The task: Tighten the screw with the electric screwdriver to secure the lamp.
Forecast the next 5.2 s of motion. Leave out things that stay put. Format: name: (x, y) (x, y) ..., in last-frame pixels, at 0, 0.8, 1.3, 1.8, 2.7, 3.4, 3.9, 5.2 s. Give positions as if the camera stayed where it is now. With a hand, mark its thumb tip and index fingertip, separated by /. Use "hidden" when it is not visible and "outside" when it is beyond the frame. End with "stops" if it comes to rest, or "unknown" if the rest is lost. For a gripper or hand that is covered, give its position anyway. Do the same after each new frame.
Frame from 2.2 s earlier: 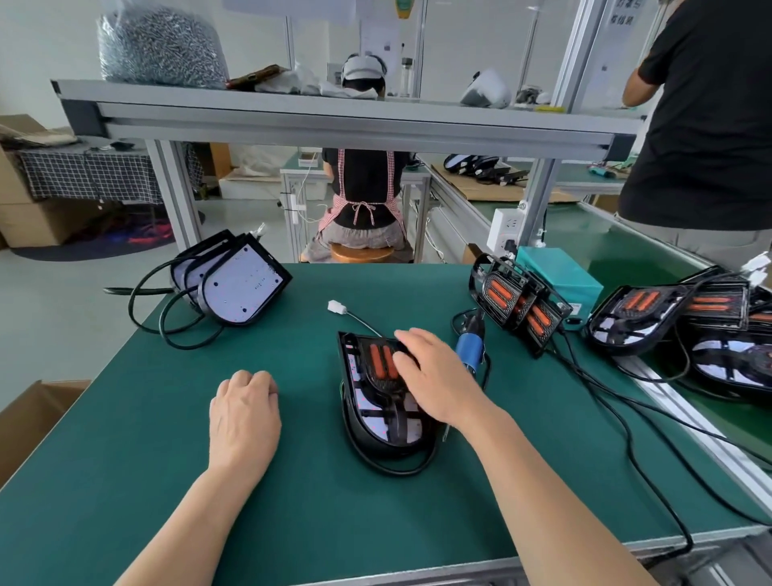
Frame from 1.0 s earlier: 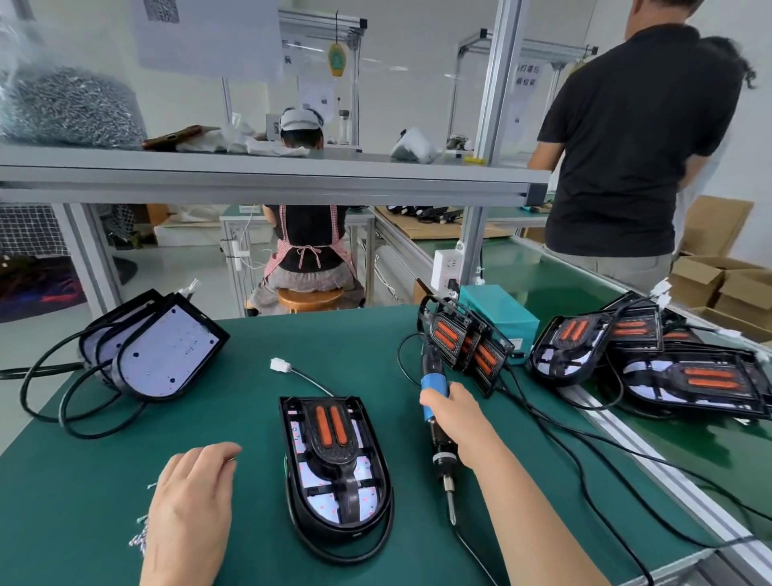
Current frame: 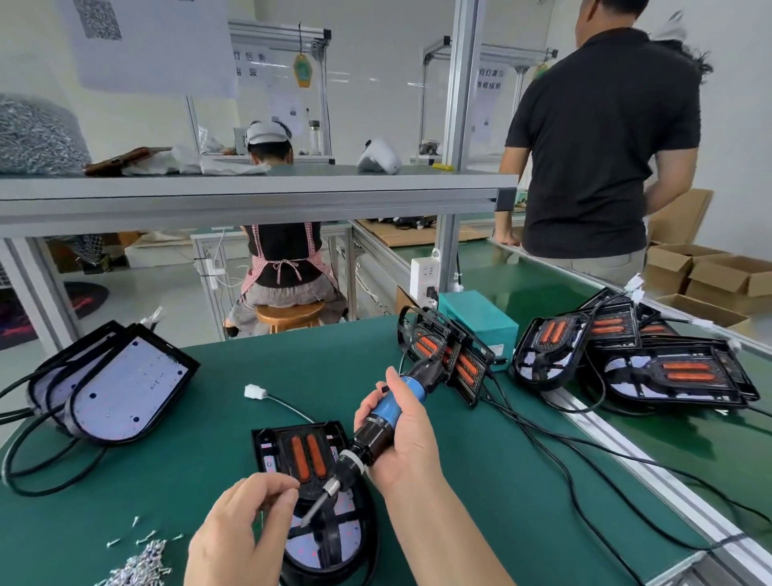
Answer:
blue and black electric screwdriver: (386, 417) (388, 422) (389, 424) (380, 425) (392, 423) (401, 409) (414, 354) (364, 329)
small silver screw: hidden (285, 492) (291, 488) (291, 483) (310, 475) (312, 477) (329, 441) (330, 435)
left hand: (297, 504)/(310, 498) (292, 505)/(303, 493) (284, 490)/(295, 494) (291, 493)/(300, 488) (310, 461)/(322, 472) (260, 438)/(258, 421) (307, 459)/(286, 442) (299, 460)/(290, 441)
right hand: (376, 369)/(377, 385) (383, 380)/(388, 392) (383, 383)/(384, 397) (374, 388)/(376, 401) (384, 386)/(389, 395) (389, 376)/(394, 387) (401, 325)/(413, 327) (340, 316)/(355, 313)

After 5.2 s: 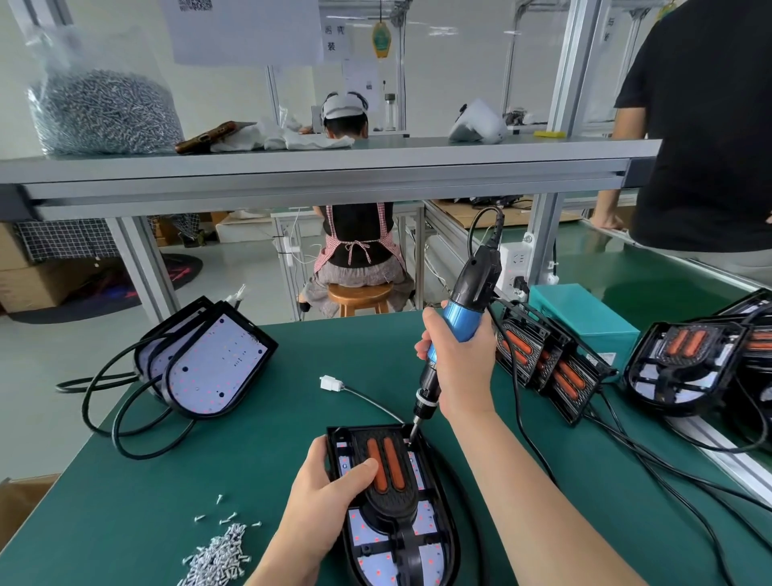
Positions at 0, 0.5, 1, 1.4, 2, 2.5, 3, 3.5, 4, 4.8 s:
blue and black electric screwdriver: (454, 329) (454, 329) (459, 331) (458, 330) (510, 368) (489, 422) (485, 424) (486, 422) (489, 419) (490, 415)
black lamp assembly with orange strips: (391, 505) (391, 506) (392, 506) (393, 507) (393, 511) (393, 517) (401, 519) stops
left hand: (375, 465)/(365, 441) (374, 464)/(364, 441) (379, 466)/(366, 439) (375, 468)/(366, 438) (372, 464)/(363, 442) (373, 455)/(358, 440) (234, 462)/(235, 467) (210, 484)/(215, 486) (406, 456)/(420, 459) (428, 519)/(445, 524)
right hand: (425, 311)/(441, 307) (427, 320)/(441, 309) (430, 325)/(445, 317) (430, 328)/(442, 315) (487, 336)/(495, 338) (474, 383)/(466, 390) (472, 385)/(464, 392) (473, 384)/(463, 390) (482, 380)/(473, 388) (489, 369)/(476, 376)

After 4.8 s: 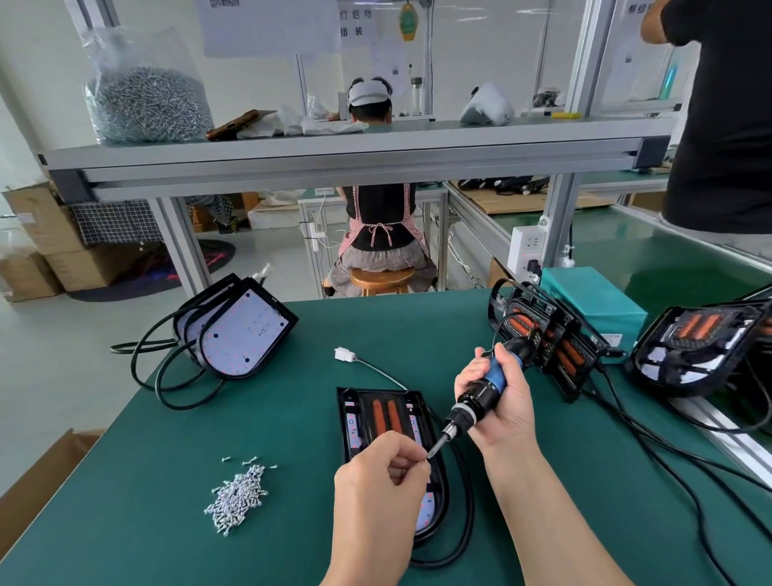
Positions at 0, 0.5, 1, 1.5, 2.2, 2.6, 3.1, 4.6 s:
blue and black electric screwdriver: (489, 385) (481, 386) (480, 385) (473, 373) (484, 353) (477, 354) (469, 355) (447, 365)
small silver screw: (427, 457) (422, 460) (418, 460) (426, 489) (430, 474) (428, 476) (425, 483) hidden
left hand: (420, 467)/(433, 469) (416, 465)/(426, 445) (433, 459)/(409, 421) (387, 431)/(370, 419) stops
right hand: (490, 343)/(477, 349) (479, 345)/(471, 351) (474, 346)/(468, 355) (456, 339)/(453, 344) (457, 325)/(465, 324) (450, 330)/(458, 329) (438, 336)/(447, 330) (407, 364)/(411, 340)

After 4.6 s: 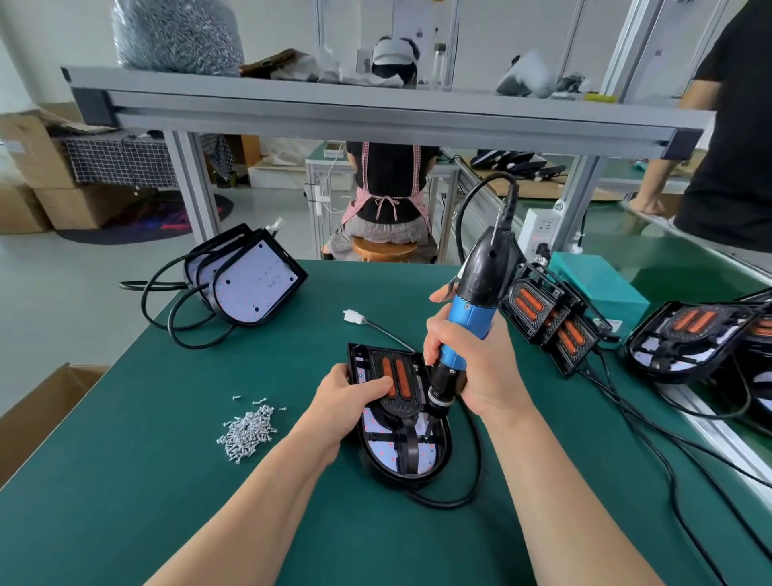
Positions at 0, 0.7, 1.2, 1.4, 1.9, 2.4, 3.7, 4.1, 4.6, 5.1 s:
blue and black electric screwdriver: (466, 326) (500, 321) (518, 344) (501, 358) (497, 368) (512, 368) (515, 376) (512, 375) (510, 375) (514, 366)
black lamp assembly with orange strips: (399, 413) (403, 412) (411, 418) (415, 419) (424, 420) stops
small silver screw: hidden hidden hidden hidden hidden hidden hidden (329, 426) (354, 429) (391, 433)
left hand: (394, 384)/(376, 373) (379, 376)/(381, 370) (376, 379)/(383, 388) (378, 382)/(389, 374) (305, 374)/(312, 382) (280, 400)/(283, 402) (303, 407)/(314, 404) (326, 404)/(321, 406) (339, 410)/(329, 423) (387, 439)/(392, 433)
right hand: (427, 322)/(432, 300) (464, 298)/(479, 284) (503, 302)/(507, 308) (502, 312)/(489, 323) (500, 324)/(482, 332) (515, 320)/(500, 328) (510, 328)/(505, 341) (508, 329)/(504, 343) (506, 327)/(505, 341) (512, 319)/(513, 332)

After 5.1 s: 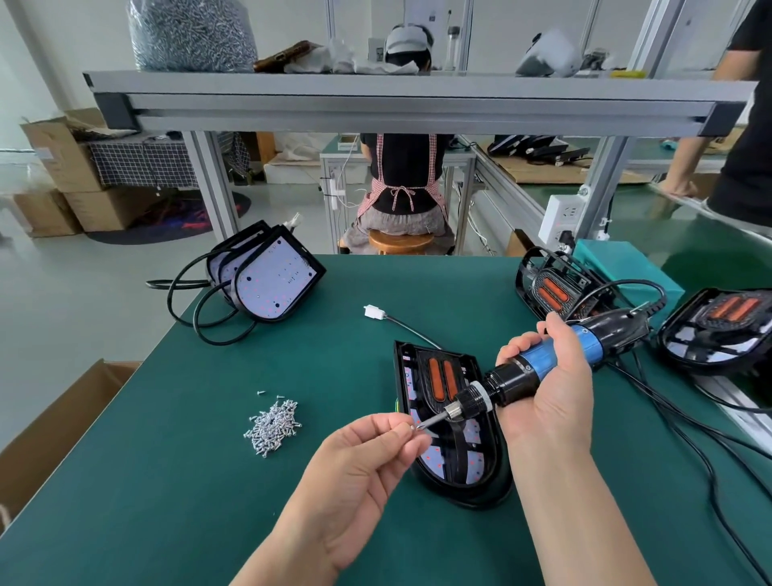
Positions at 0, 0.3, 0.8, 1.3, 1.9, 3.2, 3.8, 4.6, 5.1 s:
blue and black electric screwdriver: (540, 360) (537, 364) (540, 363) (531, 369) (547, 358) (459, 307) (453, 304) (452, 311) (490, 311)
left hand: (411, 434)/(416, 428) (412, 441)/(420, 435) (412, 446)/(414, 441) (402, 433)/(409, 428) (385, 413)/(364, 388) (416, 379)/(404, 388) (420, 380)/(415, 376) (418, 382)/(416, 378) (422, 381)/(420, 373)
right hand: (537, 311)/(538, 325) (535, 316)/(539, 330) (536, 315)/(544, 326) (531, 321)/(531, 335) (540, 312)/(549, 320) (425, 287)/(441, 280) (418, 294)/(431, 283) (412, 309)/(418, 289) (453, 298)/(460, 275)

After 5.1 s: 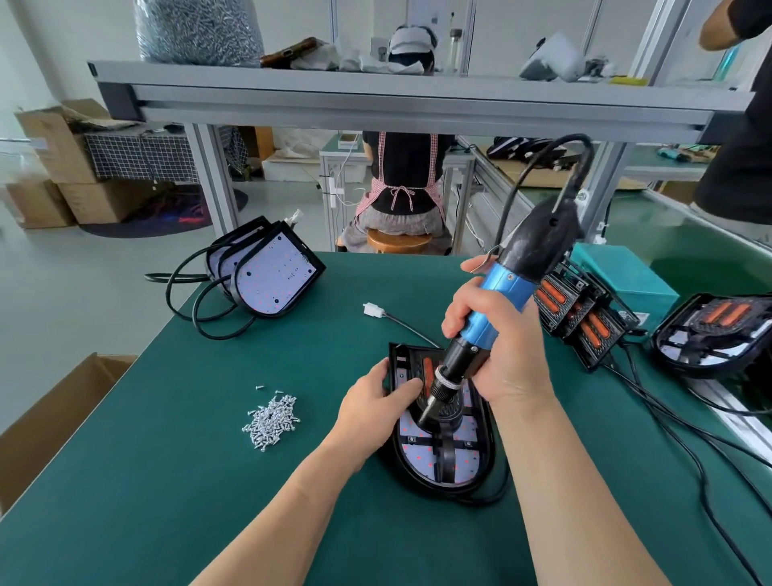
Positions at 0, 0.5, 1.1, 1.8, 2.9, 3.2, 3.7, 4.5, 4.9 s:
blue and black electric screwdriver: (492, 309) (540, 368) (522, 371) (517, 370) (513, 367) (510, 367) (513, 369) (496, 272) (450, 255)
small silver screw: hidden hidden hidden hidden (436, 404) (439, 401) (430, 409) (412, 357) (398, 358)
left hand: (422, 379)/(419, 371) (416, 374)/(399, 364) (254, 387)/(263, 381) (405, 384)/(417, 380) (428, 410)/(438, 409) (428, 403)/(436, 415) (385, 404)/(376, 350) (409, 378)/(404, 355) (408, 375)/(412, 356)
right hand: (456, 296)/(463, 273) (555, 325)/(533, 328) (533, 328)/(515, 334) (540, 326)/(510, 332) (543, 326)/(510, 339) (539, 327)/(508, 340) (537, 327)/(509, 341) (496, 231)/(494, 244) (442, 219)/(449, 228)

